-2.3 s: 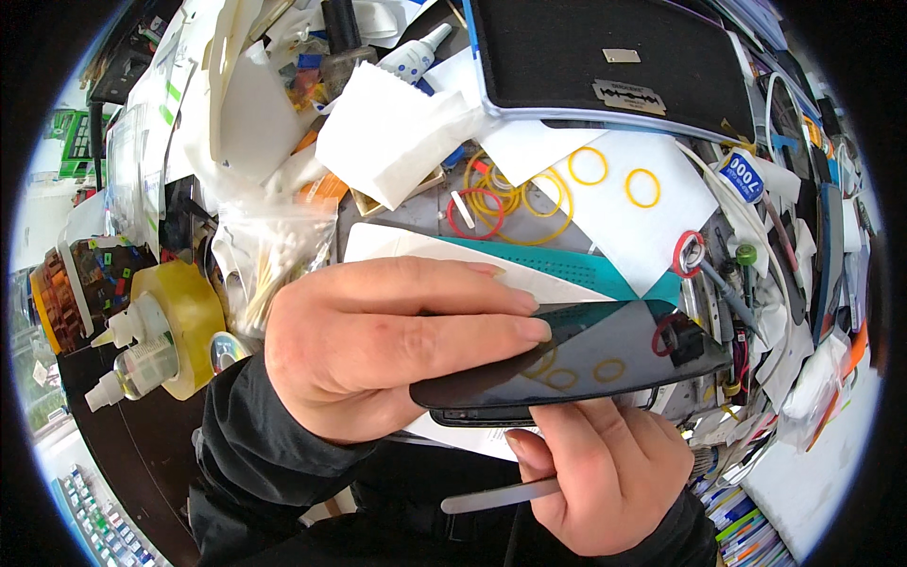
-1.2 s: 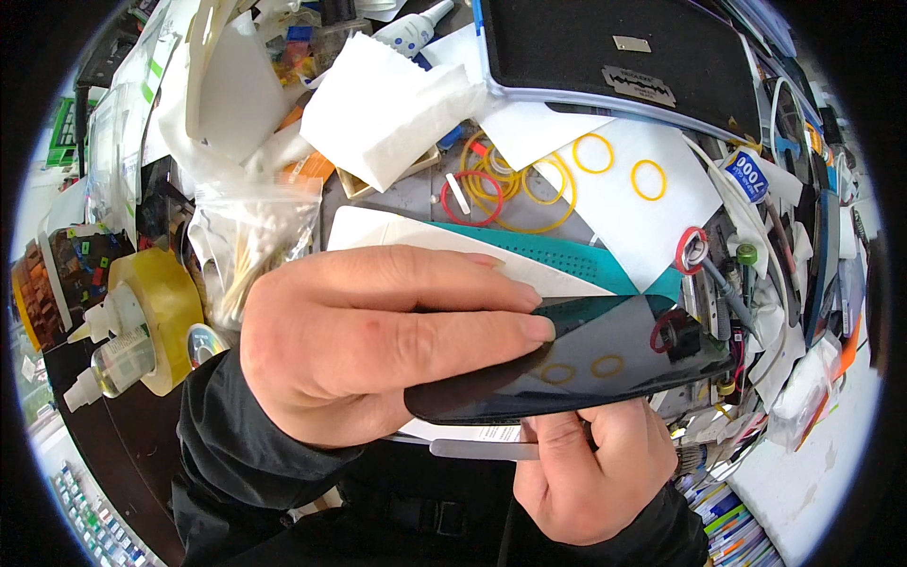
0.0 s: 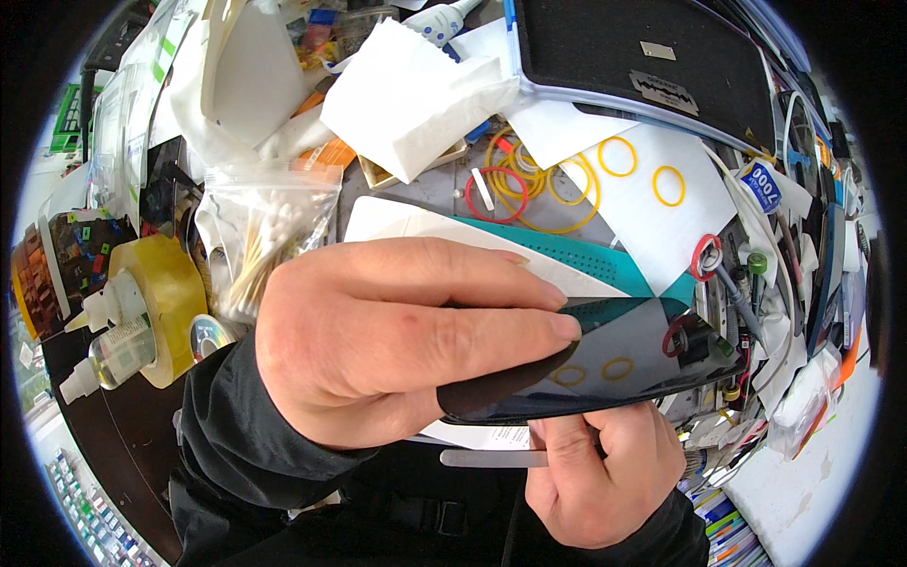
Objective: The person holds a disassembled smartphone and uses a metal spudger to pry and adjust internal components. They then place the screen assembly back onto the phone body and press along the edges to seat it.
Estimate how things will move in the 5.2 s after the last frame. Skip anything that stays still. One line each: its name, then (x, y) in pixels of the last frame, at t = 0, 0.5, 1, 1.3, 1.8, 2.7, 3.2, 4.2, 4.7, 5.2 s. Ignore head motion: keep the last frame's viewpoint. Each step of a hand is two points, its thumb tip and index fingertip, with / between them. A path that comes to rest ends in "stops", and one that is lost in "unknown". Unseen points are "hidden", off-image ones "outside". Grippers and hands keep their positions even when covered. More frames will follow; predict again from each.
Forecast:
black phone screen assembly: (598, 359) (598, 360) (597, 360) (597, 360) (597, 357) (599, 351) (604, 348) (591, 366) (572, 372) (559, 378)
metal tweezers: (524, 459) (528, 460) (526, 461) (525, 461) (522, 460) (511, 492) (506, 477) (693, 483) (723, 310) hidden
right hand: (549, 422)/(549, 386) (553, 421)/(554, 388) (550, 422)/(552, 386) (538, 415)/(538, 373) (536, 414)/(539, 373) (529, 444)/(541, 421) (522, 423)/(542, 403) (693, 459)/(707, 434) (725, 326)/(735, 300) (620, 417)/(661, 296)

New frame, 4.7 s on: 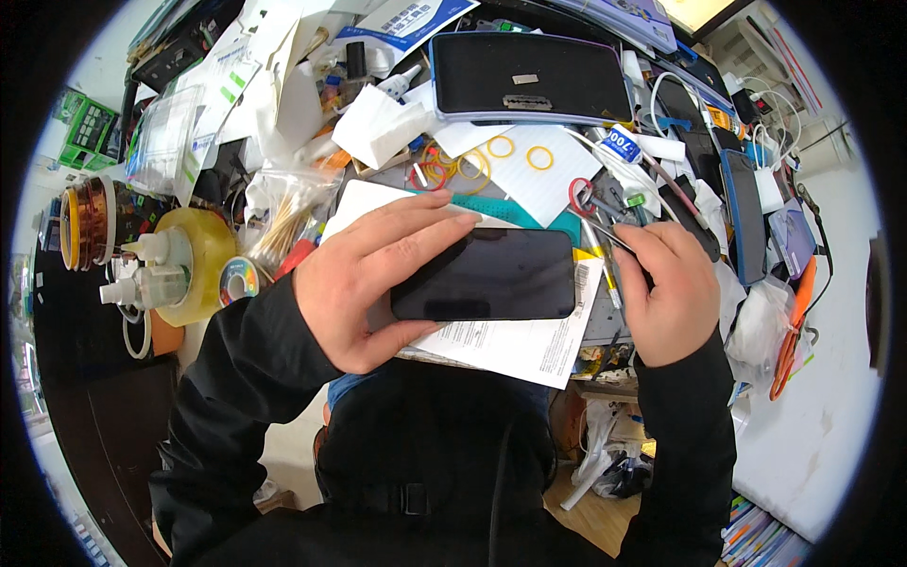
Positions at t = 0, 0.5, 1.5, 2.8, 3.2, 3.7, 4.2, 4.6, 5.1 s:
black phone screen assembly: (485, 274) (476, 278) (475, 280) (470, 282) (472, 284) (474, 279) (476, 281) (487, 295) (490, 294)
left hand: (416, 327)/(468, 218) (427, 325)/(465, 213) (419, 321)/(413, 204) (414, 331)/(409, 196) (411, 335)/(409, 209) (414, 335)/(415, 215) (422, 329)/(430, 266) (422, 376)/(424, 287) (421, 366)/(427, 290)
right hand: (625, 254)/(624, 230) (543, 326)/(527, 207) (572, 318)/(528, 204) (568, 329)/(515, 267) (569, 330)/(519, 267) (558, 329)/(518, 267) (537, 295)/(504, 270) (541, 297)/(507, 271) (547, 296)/(512, 280)

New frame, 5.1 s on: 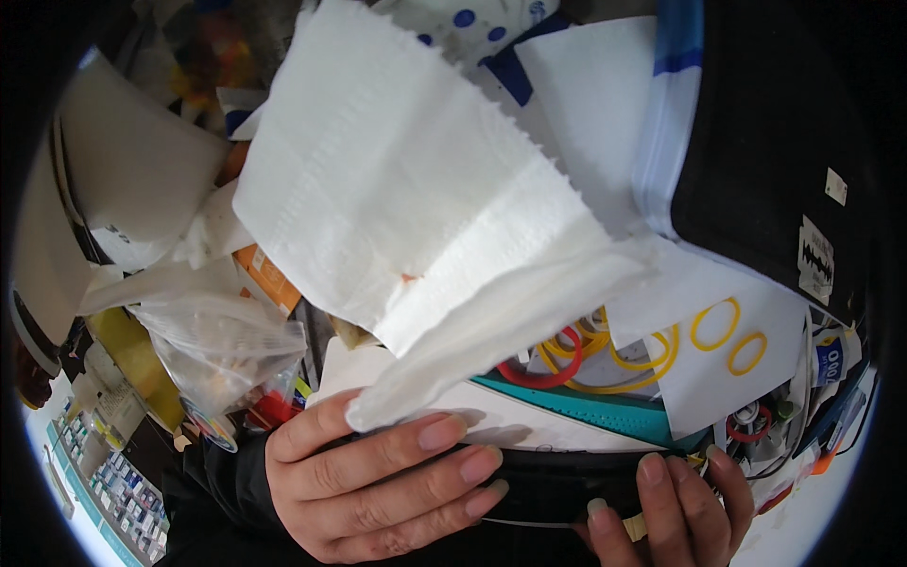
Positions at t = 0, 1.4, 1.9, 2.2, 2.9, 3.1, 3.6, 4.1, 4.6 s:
black phone screen assembly: (561, 490) (561, 492) (558, 492) (557, 493) (560, 502) (554, 508) (605, 561) (608, 492) (604, 487)
left hand: (455, 521)/(481, 496) (481, 518)/(466, 517) (487, 515)/(468, 536) (487, 516)/(475, 537) (487, 538)/(468, 541) (486, 560)/(461, 527) outside/(552, 463) (489, 496)/(536, 465) (499, 513)/(545, 476)
right hand: (619, 522)/(595, 500) (618, 528)/(602, 527) (609, 536)/(593, 548) (610, 536)/(592, 549) (604, 540)/(618, 535) (606, 538)/(637, 516) outside/(686, 462) (684, 554)/(742, 402) (716, 486)/(703, 454)

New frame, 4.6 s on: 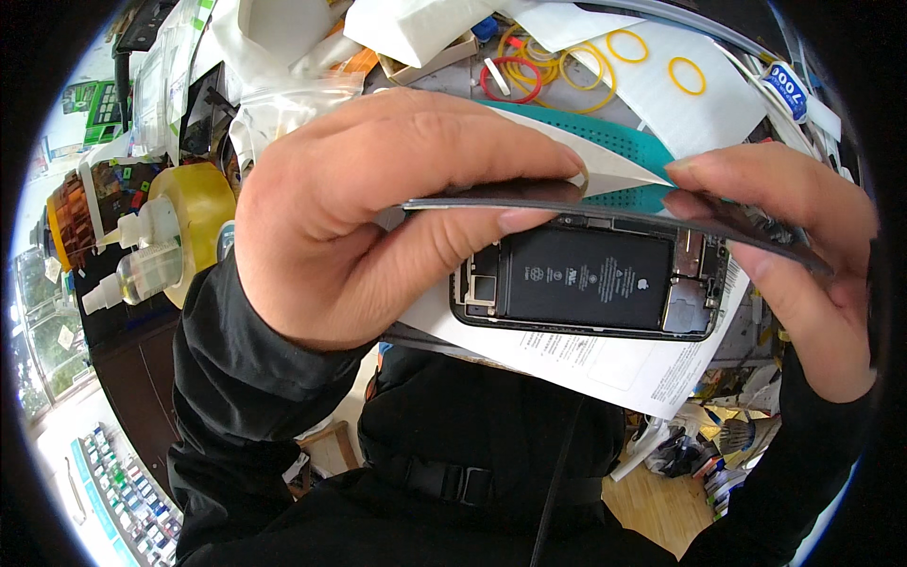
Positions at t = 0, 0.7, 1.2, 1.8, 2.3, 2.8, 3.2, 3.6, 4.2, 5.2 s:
black phone screen assembly: (631, 210) (618, 259) (598, 287) (599, 291) (597, 279) (600, 253) (602, 249) (600, 269) (593, 242) (579, 249)
opened smartphone body: (588, 276) (588, 276) (588, 276) (588, 276) (602, 267) (601, 229) (597, 220) (586, 237) (560, 237) (538, 239)
left hand: (514, 220)/(544, 159) (497, 255)/(540, 206) (486, 295)/(535, 249) (503, 305)/(540, 246) (508, 283)/(548, 215) (475, 279)/(559, 145) (479, 264)/(530, 180) (508, 292)/(557, 228) (520, 349)/(514, 276) (496, 353)/(509, 301)
right hand: (778, 252)/(719, 172) (717, 291)/(699, 230) (720, 339)/(680, 305) (713, 337)/(669, 285) (717, 314)/(676, 265) (697, 339)/(674, 259) (708, 317)/(666, 269) (708, 341)/(668, 300) (625, 172)/(622, 144) (594, 181)/(602, 156)

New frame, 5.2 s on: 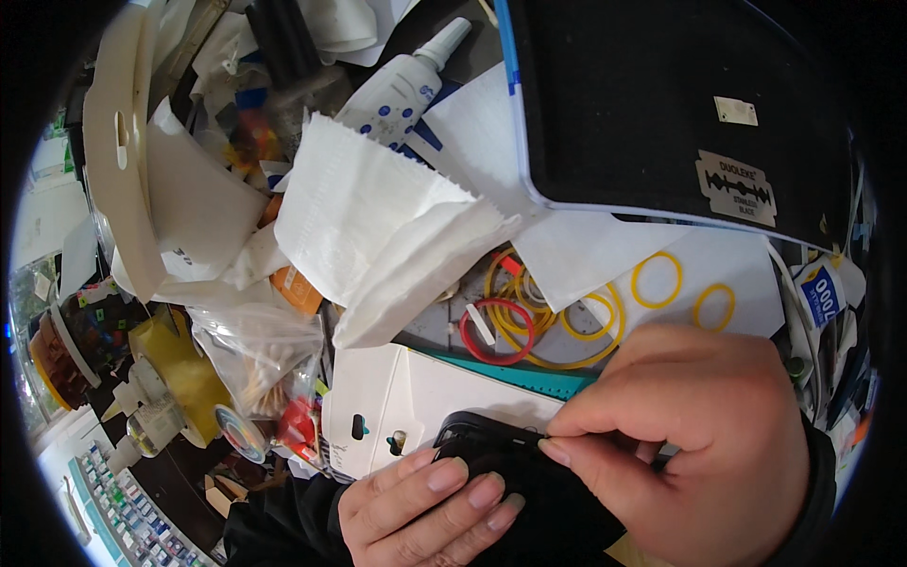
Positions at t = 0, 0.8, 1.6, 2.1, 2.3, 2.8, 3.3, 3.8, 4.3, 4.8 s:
opened smartphone body: (517, 435) (515, 434) (537, 443) (550, 450) stops
metal tweezers: hidden hidden hidden (786, 448) (780, 447) (771, 485) (681, 498) (646, 488) (656, 491) (662, 489)
left hand: (476, 521)/(488, 489) (480, 527)/(488, 493) (476, 529)/(484, 492) (472, 524)/(490, 484) (435, 503)/(467, 478) (494, 531)/(495, 486) (486, 537)/(500, 501) (473, 526)/(489, 511) stops
right hand: (573, 437)/(586, 430) (565, 434)/(588, 428) (609, 446)/(613, 432) (792, 465)/(814, 433) (761, 472)/(790, 448) (761, 492)/(773, 471) (708, 553)/(711, 489) (674, 530)/(678, 485) (676, 518)/(665, 483) (689, 514)/(669, 470)

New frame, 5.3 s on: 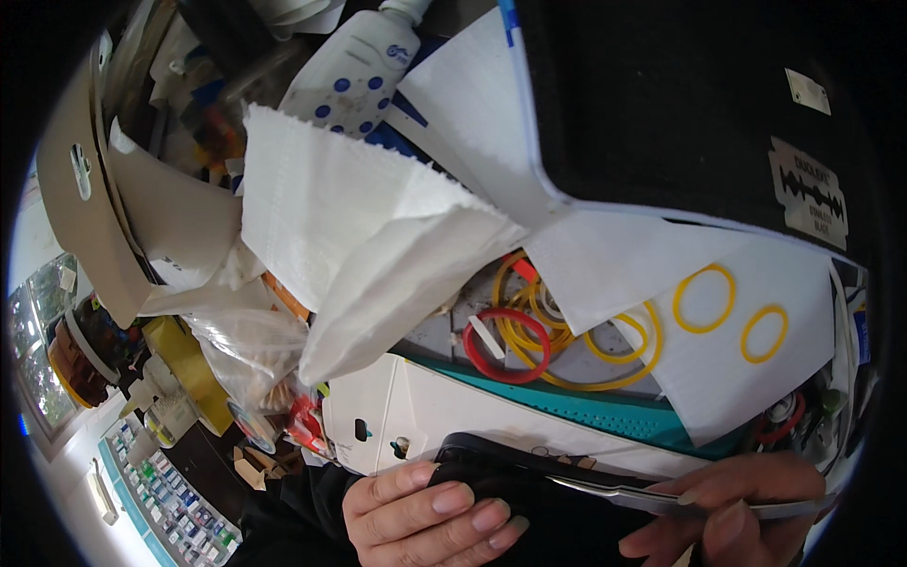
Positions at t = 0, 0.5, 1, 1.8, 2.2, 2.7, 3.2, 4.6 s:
black phone screen assembly: (560, 520) (560, 520) (560, 520) (560, 520) (560, 520) (560, 520) (560, 520) (541, 492)
metal tweezers: (687, 506) (689, 496) (682, 508) (679, 513) (677, 516) (676, 516) (678, 517) (603, 562)
left hand: (480, 523)/(499, 517) (474, 523)/(497, 516) (481, 523)/(501, 519) (476, 520)/(498, 524) (476, 521)/(499, 528) (477, 523)/(499, 530) (478, 522)/(501, 534) outside/(474, 556)
right hand: (729, 520)/(677, 487) (732, 482)/(675, 476) (720, 510)/(665, 484) (717, 522)/(666, 489) (711, 523)/(662, 493) (713, 520)/(662, 493) (712, 528)/(665, 494) (605, 525)/(609, 499)

